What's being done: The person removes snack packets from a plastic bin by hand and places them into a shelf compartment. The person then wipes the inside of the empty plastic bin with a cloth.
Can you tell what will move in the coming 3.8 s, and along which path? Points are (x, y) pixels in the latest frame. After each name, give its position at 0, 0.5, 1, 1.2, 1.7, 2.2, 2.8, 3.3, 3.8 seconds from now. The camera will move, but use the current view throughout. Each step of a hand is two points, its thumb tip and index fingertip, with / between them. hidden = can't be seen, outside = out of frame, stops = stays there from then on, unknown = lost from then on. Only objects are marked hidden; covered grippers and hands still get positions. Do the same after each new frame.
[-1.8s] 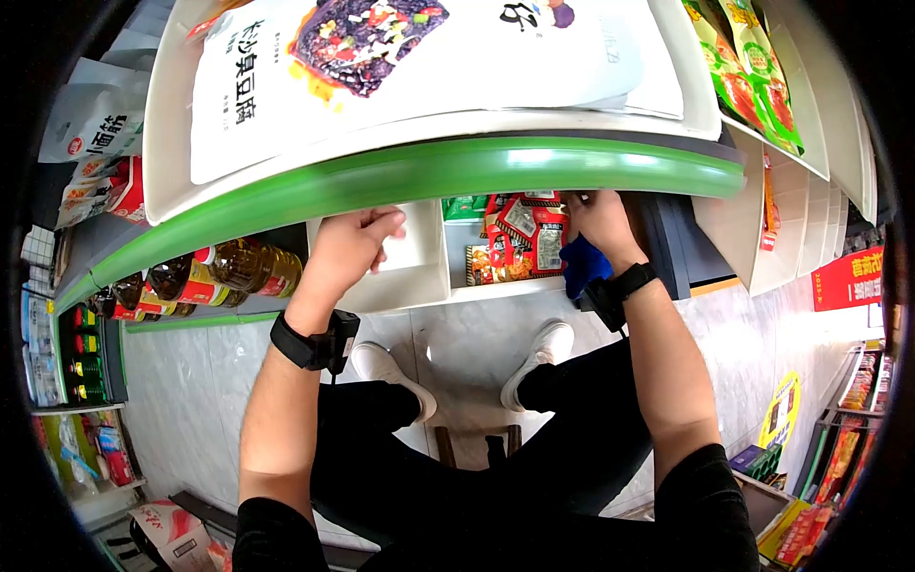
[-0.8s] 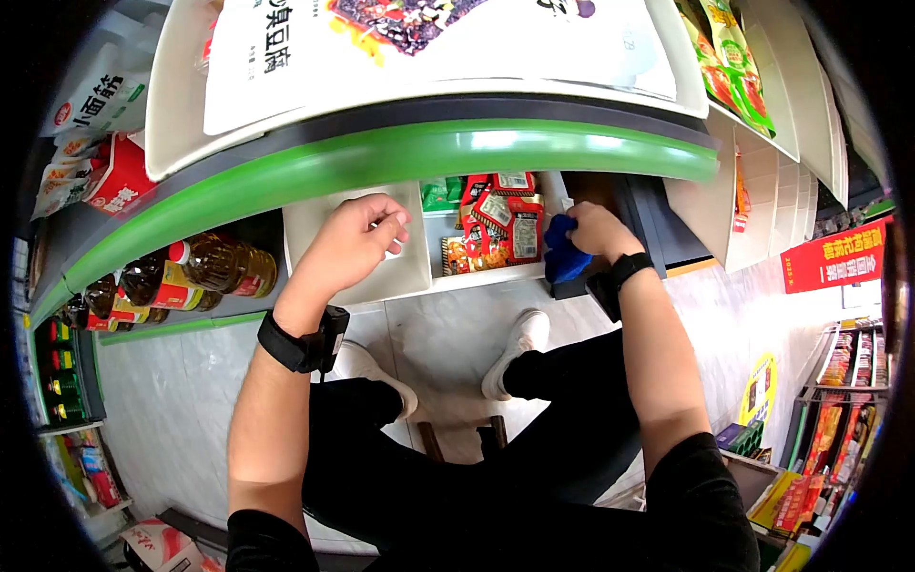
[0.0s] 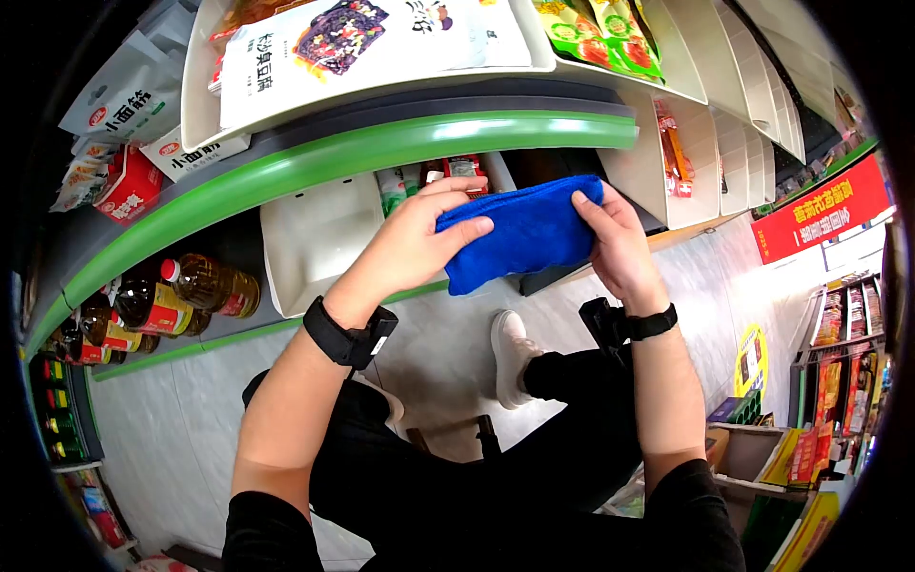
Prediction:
blue cloth: (522, 233) (534, 265) (534, 241) (496, 225) (460, 224) (440, 226) (441, 272) (363, 331) (324, 306)
empty white plastic bin: (326, 240) (326, 240) (326, 240) (329, 241) (328, 247) (345, 242) (382, 292) (411, 289) (420, 289)
left hand: (487, 227)/(486, 204) (519, 225)/(522, 220) (351, 207)/(345, 202) (288, 233)/(263, 223) (285, 272)/(276, 268) (281, 248)/(279, 244) (354, 358)/(339, 323) (388, 377)/(367, 343) (410, 381)/(394, 345)
right hand: (578, 193)/(562, 191) (591, 216)/(570, 213) (563, 203)/(530, 196) (523, 211)/(490, 198) (490, 211)/(458, 202) (476, 201)/(440, 196) (452, 248)/(432, 233) (372, 327)/(351, 322) (334, 343)/(334, 317)

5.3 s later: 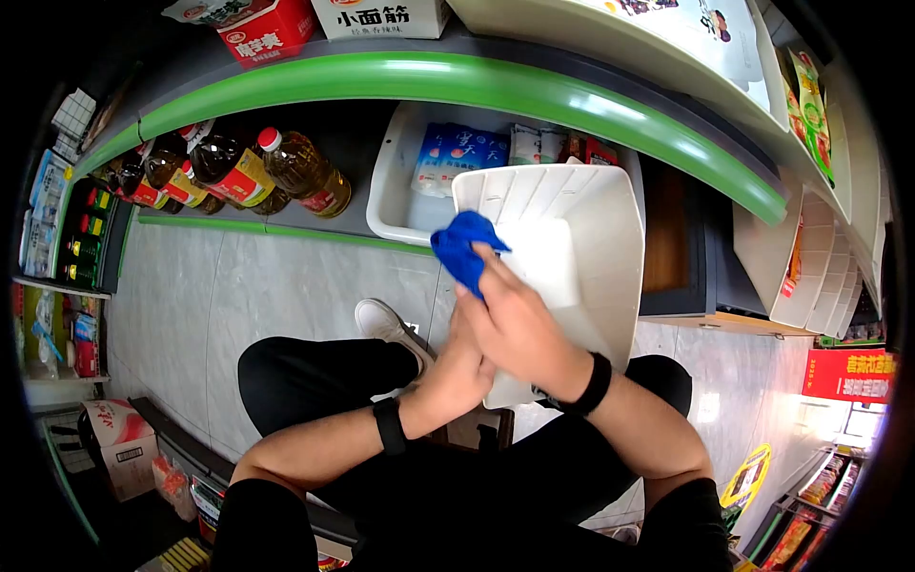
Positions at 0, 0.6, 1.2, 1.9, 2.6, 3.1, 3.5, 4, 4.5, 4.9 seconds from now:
blue cloth: (467, 249) (476, 272) (479, 290) (512, 311) (512, 302) (519, 292) (491, 295) (536, 304) (492, 306) (549, 296)
empty white plastic bin: (550, 272) (552, 271) (556, 252) (533, 223) (529, 225) (525, 224) (530, 225) (530, 233) (538, 237) (537, 238)
left hand: (484, 356)/(491, 301) (493, 349)/(500, 296) (448, 233)/(470, 253) (454, 244)/(456, 225) (450, 284)/(460, 239) (445, 284)/(456, 241) (455, 287)/(466, 253) (448, 298)/(456, 245) (455, 308)/(470, 257) (452, 300)/(462, 248)
right hand: (465, 290)/(471, 259) (476, 318)/(475, 291) (496, 330)/(478, 278) (546, 333)/(506, 310) (528, 326)/(521, 317) (547, 325)/(535, 305) (503, 335)/(493, 321) (552, 336)/(551, 332) (492, 339)/(481, 333) (561, 317)/(565, 327)

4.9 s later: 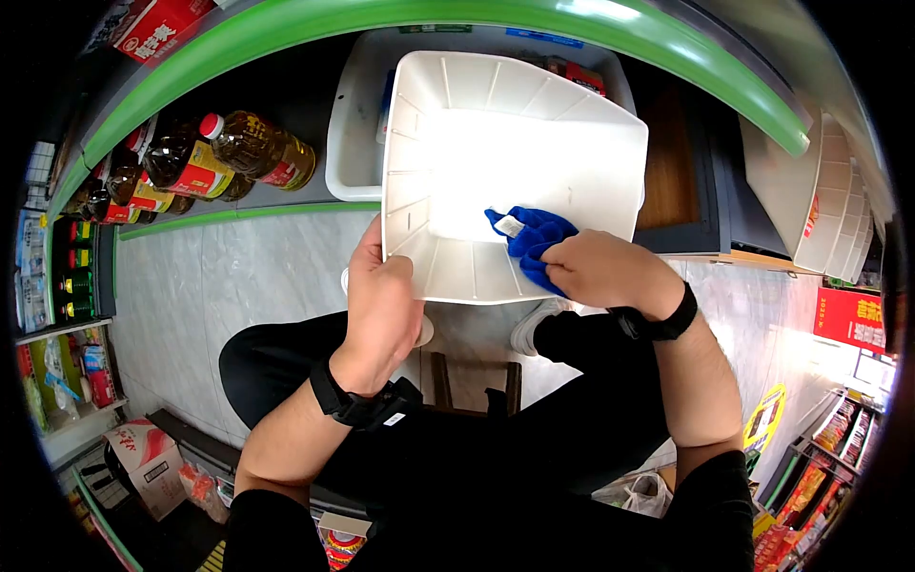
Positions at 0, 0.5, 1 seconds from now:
blue cloth: (536, 245) (470, 260) (476, 253)
empty white plastic bin: (510, 177) (509, 171) (490, 166)
left hand: (417, 264)/(422, 201) (411, 258)/(423, 201) (386, 248)/(395, 192)
right hand: (552, 268)/(559, 278) (485, 299)/(475, 284) (490, 297)/(485, 275)

